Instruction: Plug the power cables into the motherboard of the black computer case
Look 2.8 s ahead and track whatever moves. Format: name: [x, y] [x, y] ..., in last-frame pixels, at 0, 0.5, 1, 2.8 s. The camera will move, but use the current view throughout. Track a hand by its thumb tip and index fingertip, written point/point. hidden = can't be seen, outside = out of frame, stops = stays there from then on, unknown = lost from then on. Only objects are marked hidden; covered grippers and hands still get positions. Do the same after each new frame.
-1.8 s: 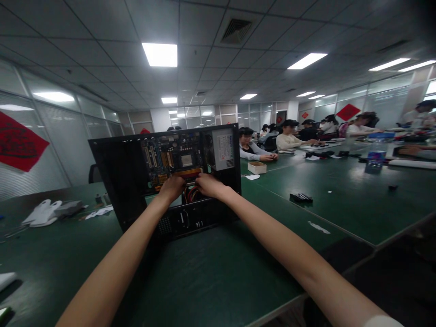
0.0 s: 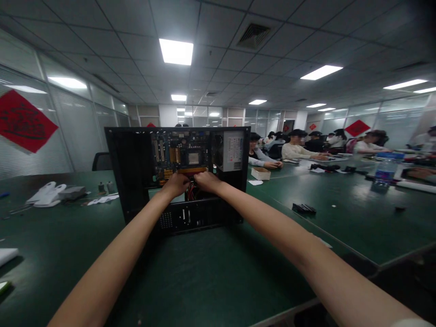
right hand: [197, 182]/[196, 181] [199, 183]/[196, 182] [203, 183]/[201, 183] [263, 243]/[246, 229]

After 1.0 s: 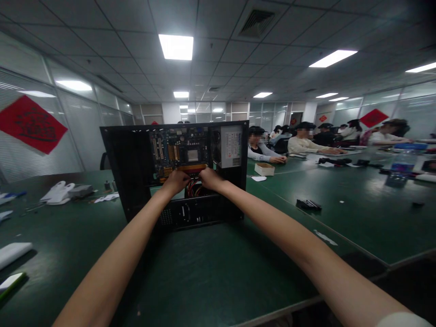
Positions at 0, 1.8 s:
right hand: [203, 180]/[201, 180] [254, 242]/[239, 227]

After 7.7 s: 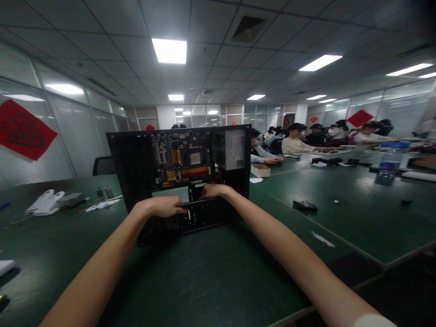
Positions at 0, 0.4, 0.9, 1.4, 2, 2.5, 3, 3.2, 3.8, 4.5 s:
multicolored power cable bundle with black connector: [203, 193] [201, 186] [195, 184] [210, 185] [207, 178] [202, 173] [196, 183] [199, 186] [197, 189] [197, 192]
left hand: [186, 212]/[178, 217] [185, 212]/[174, 217] [186, 201]/[190, 183] [206, 182]/[208, 177] [201, 176]/[202, 160] [191, 165]/[193, 153] [191, 170]/[193, 170] [192, 171]/[195, 173] [191, 181]/[194, 178] [190, 186]/[193, 187]
right hand: [203, 201]/[202, 202] [201, 181]/[197, 185] [192, 178]/[190, 182] [210, 179]/[205, 181] [202, 162]/[196, 157] [204, 154]/[195, 152] [202, 170]/[195, 168] [206, 181]/[200, 178] [208, 186]/[203, 184] [207, 190]/[204, 189]

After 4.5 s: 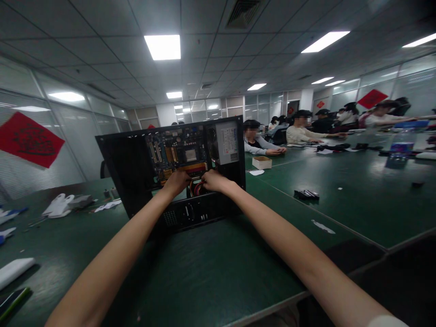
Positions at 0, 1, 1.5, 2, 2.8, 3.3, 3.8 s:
right hand: [205, 184]/[203, 183] [205, 184]/[204, 184] [197, 179]/[194, 179] [198, 179]/[195, 178] [196, 178]/[195, 177] [199, 177]/[198, 179] [203, 178]/[200, 179]

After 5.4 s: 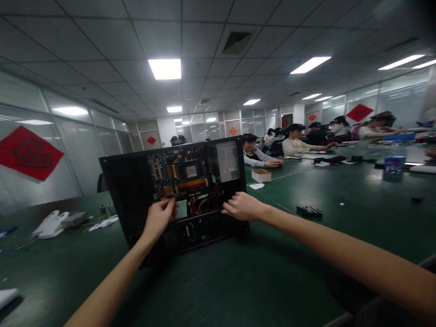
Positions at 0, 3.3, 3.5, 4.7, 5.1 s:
black computer case: [180, 197] [175, 205] [176, 202] [185, 197] [178, 204]
left hand: [178, 200]/[179, 211] [150, 204]/[155, 203] [153, 204]/[158, 204] [182, 230]/[177, 227] [179, 238]/[174, 238]
right hand: [221, 212]/[225, 209] [145, 266]/[151, 253] [154, 260]/[161, 244] [229, 212]/[235, 211] [227, 215]/[234, 213]

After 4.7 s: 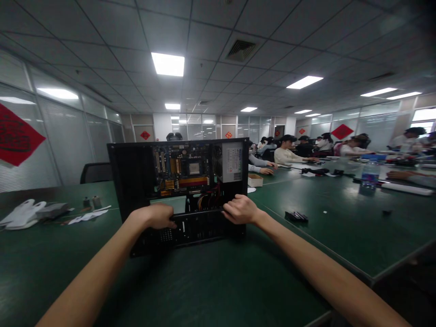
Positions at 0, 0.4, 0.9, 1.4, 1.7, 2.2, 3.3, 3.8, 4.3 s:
black computer case: [183, 193] [176, 199] stops
multicolored power cable bundle with black connector: [204, 199] [204, 199] [194, 200] [192, 203] [191, 189] [199, 195] [197, 196] [203, 193] [201, 189]
left hand: [175, 227]/[169, 224] [171, 234]/[166, 234] [186, 202]/[186, 202] [173, 201]/[176, 196] [177, 202]/[180, 175] [185, 203]/[199, 179] [191, 182]/[197, 172] [197, 188]/[201, 163] [190, 180]/[190, 172]
right hand: [223, 211]/[229, 211] [221, 215]/[228, 213] [191, 210]/[194, 207] [191, 210]/[190, 212] [188, 193]/[185, 193] [191, 195]/[192, 195] [197, 177]/[189, 172] [197, 172]/[191, 164] [195, 167]/[189, 162]

